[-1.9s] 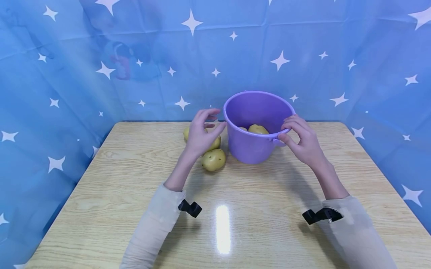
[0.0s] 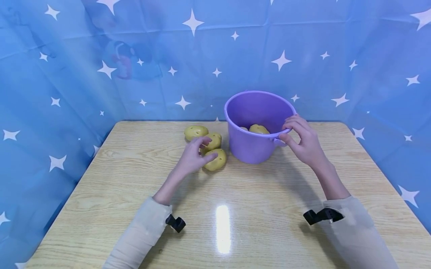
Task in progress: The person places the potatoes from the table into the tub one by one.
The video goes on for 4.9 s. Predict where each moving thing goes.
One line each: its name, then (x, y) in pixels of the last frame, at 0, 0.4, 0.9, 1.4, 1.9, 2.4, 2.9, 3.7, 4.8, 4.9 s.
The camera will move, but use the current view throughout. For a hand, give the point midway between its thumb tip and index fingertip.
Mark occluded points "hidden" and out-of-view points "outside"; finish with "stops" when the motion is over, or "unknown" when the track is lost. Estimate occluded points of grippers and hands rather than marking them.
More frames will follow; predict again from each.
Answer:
yellow potato: (215, 160) (216, 159) (217, 160) (216, 160) (212, 152) (210, 142) (208, 130) (210, 117) (227, 104) (229, 104)
left hand: (219, 148) (221, 153) (225, 159) (224, 160) (219, 151) (216, 140) (215, 130) (217, 115) (233, 103) (235, 103)

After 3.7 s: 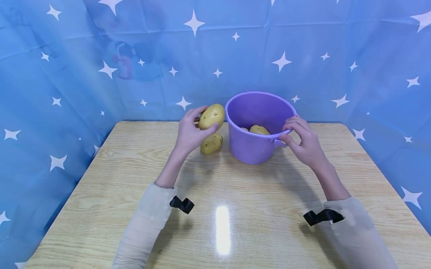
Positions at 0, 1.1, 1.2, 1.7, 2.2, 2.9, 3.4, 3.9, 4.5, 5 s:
yellow potato: (211, 117) (228, 105) (230, 104) (241, 105) (250, 108) hidden hidden hidden hidden hidden
left hand: (218, 116) (234, 103) (236, 103) (248, 104) (257, 106) (259, 110) (252, 110) (243, 110) (230, 112) (222, 117)

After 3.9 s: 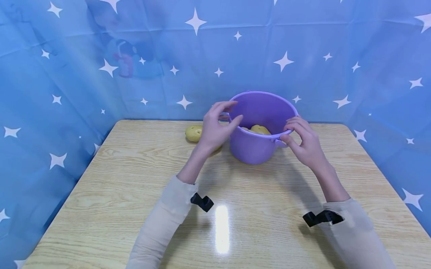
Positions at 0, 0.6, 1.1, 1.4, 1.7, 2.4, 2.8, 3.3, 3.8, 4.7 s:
yellow potato: (217, 149) (217, 149) (217, 149) (217, 149) (217, 149) (217, 149) (217, 149) (213, 143) stops
left hand: (244, 110) (232, 112) (223, 117) (219, 119) (216, 123) (216, 130) (219, 134) (221, 140) stops

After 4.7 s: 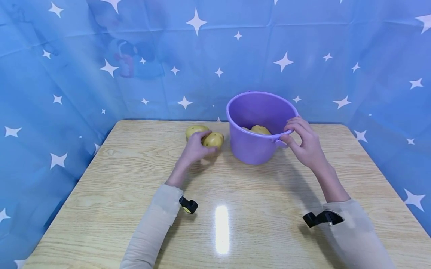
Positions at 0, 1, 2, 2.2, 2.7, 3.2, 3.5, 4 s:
yellow potato: (213, 140) (211, 122) (219, 108) (223, 106) (231, 105) (240, 104) (245, 105) (252, 110)
left hand: (220, 140) (218, 122) (225, 106) (229, 104) (237, 103) (246, 102) (252, 104) (258, 108)

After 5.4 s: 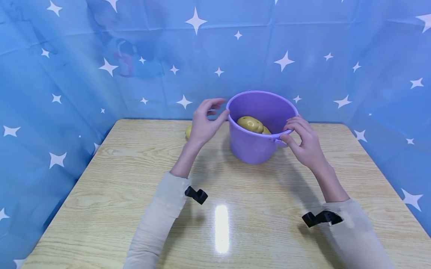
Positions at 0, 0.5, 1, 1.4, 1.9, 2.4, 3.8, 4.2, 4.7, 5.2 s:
yellow potato: (189, 132) (189, 132) (189, 132) (189, 132) (189, 132) (198, 133) (197, 127) (198, 120) (201, 111) (207, 102)
left hand: (232, 106) (220, 108) (209, 113) (204, 117) (200, 122) (203, 129) (201, 127) (203, 121) (206, 111) (210, 103)

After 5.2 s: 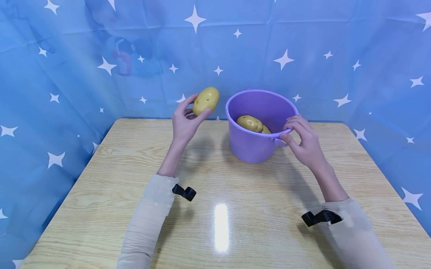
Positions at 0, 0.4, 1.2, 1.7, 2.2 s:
yellow potato: (206, 101) (215, 97) (240, 103) (249, 105) (249, 121)
left hand: (209, 102) (218, 99) (243, 102) (254, 104) (259, 107)

